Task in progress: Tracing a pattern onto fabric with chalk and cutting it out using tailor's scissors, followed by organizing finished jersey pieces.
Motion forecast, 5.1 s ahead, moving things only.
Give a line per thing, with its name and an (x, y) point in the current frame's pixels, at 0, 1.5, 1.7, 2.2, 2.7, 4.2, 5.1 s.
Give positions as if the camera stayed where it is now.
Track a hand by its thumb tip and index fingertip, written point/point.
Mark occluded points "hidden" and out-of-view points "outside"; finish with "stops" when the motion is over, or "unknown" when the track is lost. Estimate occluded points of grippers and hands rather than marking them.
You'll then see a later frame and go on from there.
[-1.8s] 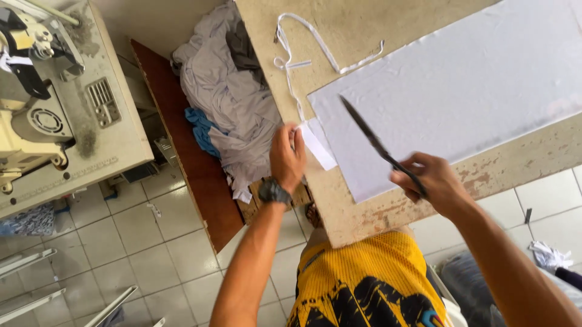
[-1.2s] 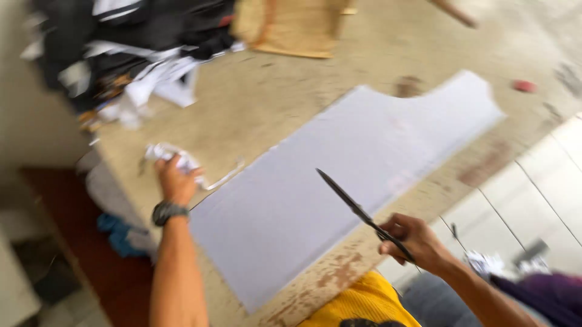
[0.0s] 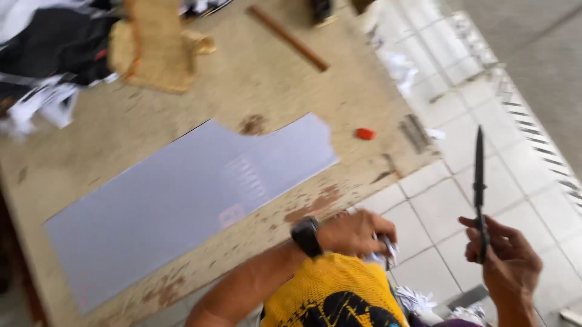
black tailor's scissors: (479, 200) (411, 107) stops
folded white cut jersey panel: (186, 204) (186, 204) (186, 204) (210, 193) (219, 185) outside outside
left hand: (389, 248)/(390, 243) (102, 275)/(84, 279) (90, 265)/(79, 279) (84, 285)/(84, 286) (151, 222)/(146, 218) (158, 214)/(165, 208) outside
right hand: (471, 230)/(480, 219) (364, 162)/(369, 145) (329, 169)/(333, 150) (334, 138)/(343, 127) (299, 141)/(304, 139) (254, 21)/(266, 1) unknown

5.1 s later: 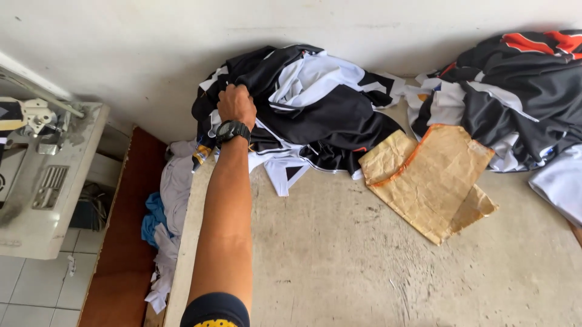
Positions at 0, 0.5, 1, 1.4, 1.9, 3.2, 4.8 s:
brown paper pattern: (432, 182) (432, 182) (432, 182) (421, 173) (489, 99) hidden hidden
black number 15 jersey panel: (286, 86) (331, 191) outside outside outside outside outside

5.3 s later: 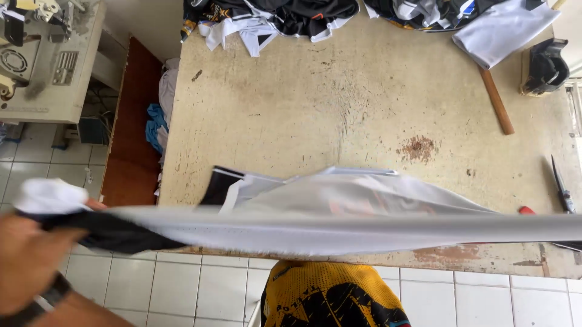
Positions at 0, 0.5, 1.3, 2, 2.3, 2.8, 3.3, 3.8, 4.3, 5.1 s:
black number 15 jersey panel: (327, 213) (339, 157) (318, 128) (315, 153) (327, 153) (335, 150) (328, 151) (331, 150) (305, 163) (317, 181)
left hand: (99, 217)/(100, 210) (148, 41)/(137, 51) (219, 159)/(193, 150) (197, 219)/(187, 220) (190, 217)/(177, 214) (192, 212)/(179, 206) (159, 206)/(145, 209) (203, 210)/(176, 204) (196, 218)/(165, 212) (201, 131)/(199, 127)

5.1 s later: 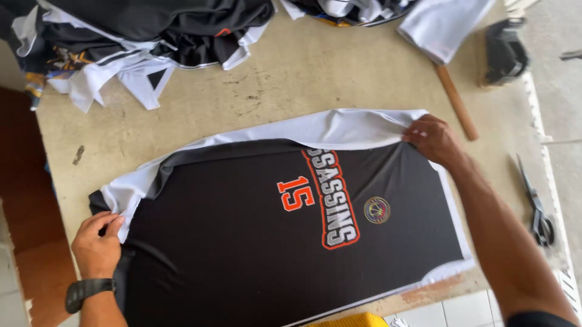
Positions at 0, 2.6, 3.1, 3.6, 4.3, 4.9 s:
black number 15 jersey panel: (282, 218) (262, 181) (262, 181) (262, 181) (262, 181) (248, 203)
left hand: (120, 219)/(115, 216) (89, 131)/(56, 124) outside outside outside outside

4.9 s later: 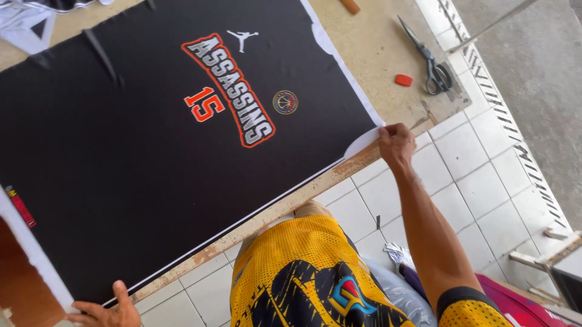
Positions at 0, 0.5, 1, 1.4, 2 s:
black number 15 jersey panel: (182, 136) (203, 122) (194, 120) stops
left hand: (117, 276)/(72, 308) (119, 286)/(78, 307) (121, 288)/(80, 309) (74, 225)/(27, 234) (51, 157)/(16, 158)
right hand: (383, 129)/(384, 131) (394, 134)/(397, 136) (366, 133)/(377, 120) (323, 59)/(332, 44) outside

